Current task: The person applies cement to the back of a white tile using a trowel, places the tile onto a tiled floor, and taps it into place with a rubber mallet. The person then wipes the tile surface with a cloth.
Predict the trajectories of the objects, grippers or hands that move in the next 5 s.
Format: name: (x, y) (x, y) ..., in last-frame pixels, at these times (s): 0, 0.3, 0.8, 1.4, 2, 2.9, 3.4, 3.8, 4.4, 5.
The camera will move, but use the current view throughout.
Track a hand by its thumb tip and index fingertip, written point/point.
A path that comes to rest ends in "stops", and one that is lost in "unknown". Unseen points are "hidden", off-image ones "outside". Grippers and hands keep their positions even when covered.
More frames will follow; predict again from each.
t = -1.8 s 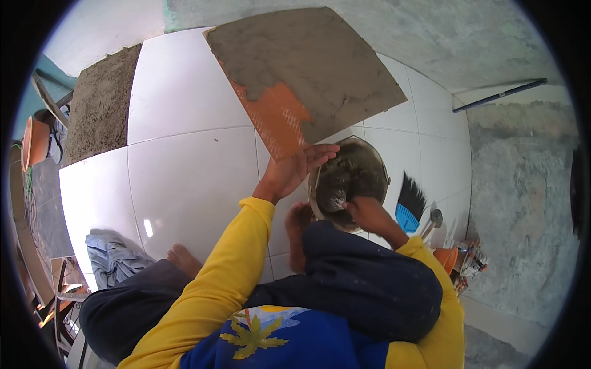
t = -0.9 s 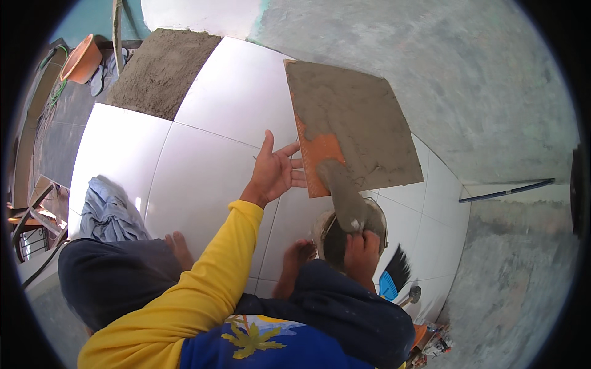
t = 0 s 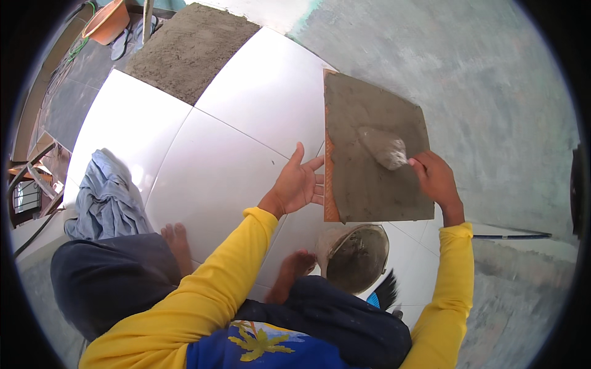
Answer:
pointed metal trowel: (389, 151) (366, 186) (345, 176) (375, 192) (369, 246) (393, 229) (380, 254) (385, 242) (378, 248) (356, 250)
right hand: (411, 164)/(417, 168) (390, 195)/(399, 203) (375, 187)/(386, 187) (401, 193)/(411, 201) (388, 263)/(389, 264) (397, 249)/(388, 250) (381, 280)/(382, 277) (386, 272)/(387, 273) (390, 278)/(391, 277) (379, 274)/(385, 271)

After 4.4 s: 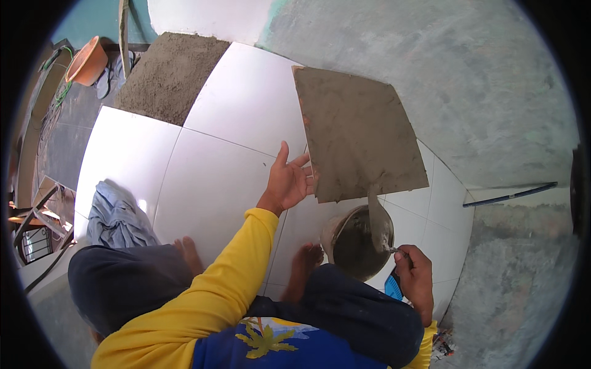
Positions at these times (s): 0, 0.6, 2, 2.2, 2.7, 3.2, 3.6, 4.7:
pointed metal trowel: (380, 228) (357, 232) (442, 157) (430, 122) (410, 100) (416, 127) (424, 156) (440, 173)
left hand: (283, 141)/(321, 152) (283, 141)/(323, 152) (304, 144)/(311, 136) (297, 140)/(303, 133) (284, 135)/(289, 131) (285, 131)/(290, 127) (283, 130)/(290, 125) (289, 132)/(296, 127)
right hand: (398, 255)/(399, 254) (384, 251)/(390, 247) (455, 175)/(459, 180) (444, 132)/(449, 139) (425, 106)/(429, 108) (433, 132)/(437, 135) (440, 161)/(445, 165) (453, 194)/(454, 196)

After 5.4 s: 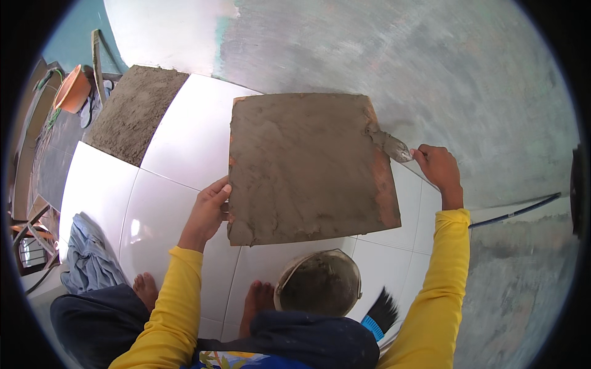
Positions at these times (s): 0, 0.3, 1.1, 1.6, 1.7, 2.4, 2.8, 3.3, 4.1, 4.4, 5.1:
cement-coated square tile: (309, 166) (307, 165) (307, 167) (301, 163) (300, 163) (292, 161) (290, 158) (301, 157) (307, 168) stops
pointed metal trowel: (395, 149) (389, 123) (410, 174) (327, 222) (303, 220) (275, 143) (268, 111) (317, 167) (402, 199) (401, 200) (421, 212)
left hand: (231, 186)/(239, 178) (232, 187)/(240, 179) (234, 183)/(242, 176) (237, 182)/(247, 175) (238, 182)/(250, 175) (240, 185)/(253, 177) (241, 185)/(253, 176) (238, 185)/(249, 177) (233, 182)/(244, 174) stops
right hand: (414, 152)/(421, 156) (406, 124)/(413, 131) (430, 204)/(436, 207) (356, 234)/(368, 233) (334, 227)/(344, 225) (301, 139)/(313, 137) (286, 108)/(301, 109) (342, 176)/(357, 179) (419, 218)/(426, 227) (418, 219)/(425, 227) (438, 232)/(442, 241)

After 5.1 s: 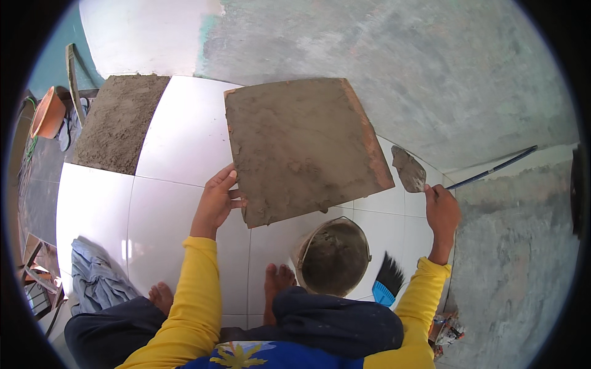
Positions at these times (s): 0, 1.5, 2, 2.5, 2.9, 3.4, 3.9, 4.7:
pointed metal trowel: (410, 173) (383, 201) (374, 208) (373, 193) (411, 206) (398, 175) (390, 169) (360, 171)
right hand: (428, 187)/(433, 195) (367, 219)/(377, 217) (366, 235)/(375, 236) (375, 218)/(366, 228) (428, 226)/(430, 228) (422, 182)/(430, 184) (413, 174)/(422, 182) (371, 189)/(383, 194)

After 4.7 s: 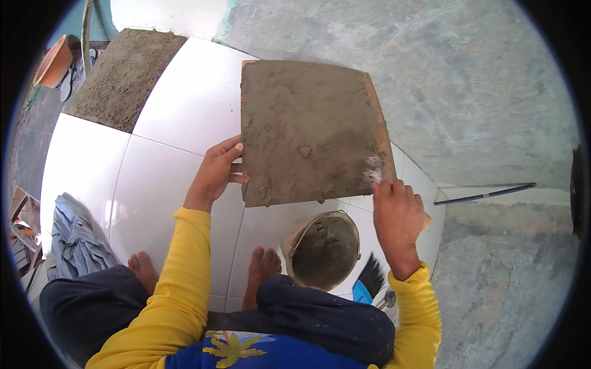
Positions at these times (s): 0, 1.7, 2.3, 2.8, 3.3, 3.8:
pointed metal trowel: (368, 168) (396, 198) (378, 189) (395, 192) (394, 204) (396, 211)
right hand: (377, 188)/(387, 195) (413, 210)/(419, 220) (398, 213)/(406, 217) (405, 213)/(413, 220) (407, 221)/(412, 232) (408, 231)/(405, 242)

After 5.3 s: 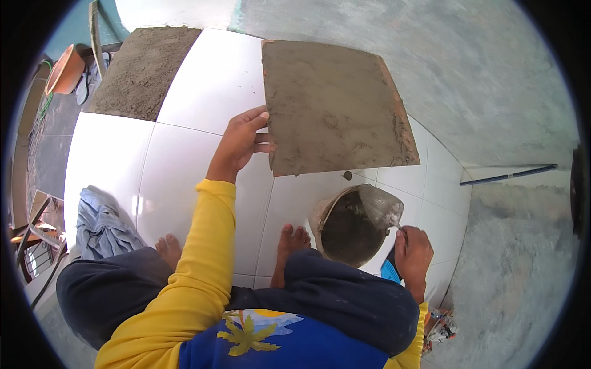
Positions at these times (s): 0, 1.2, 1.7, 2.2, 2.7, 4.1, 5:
pointed metal trowel: (382, 208) (293, 119) (319, 132) (323, 119) (329, 141) (364, 121) (386, 229)
left hand: (267, 114)/(274, 110) (274, 117)/(281, 115) (274, 118)/(280, 116) (275, 116)/(281, 114) (277, 120)/(280, 120) (306, 145)/(272, 120) (221, 115)/(248, 93)
right hand: (399, 232)/(404, 232) (315, 112)/(329, 108) (352, 127)/(367, 128) (357, 122)/(369, 122) (361, 147)/(372, 147) (394, 137)/(403, 138) (406, 246)/(406, 252)

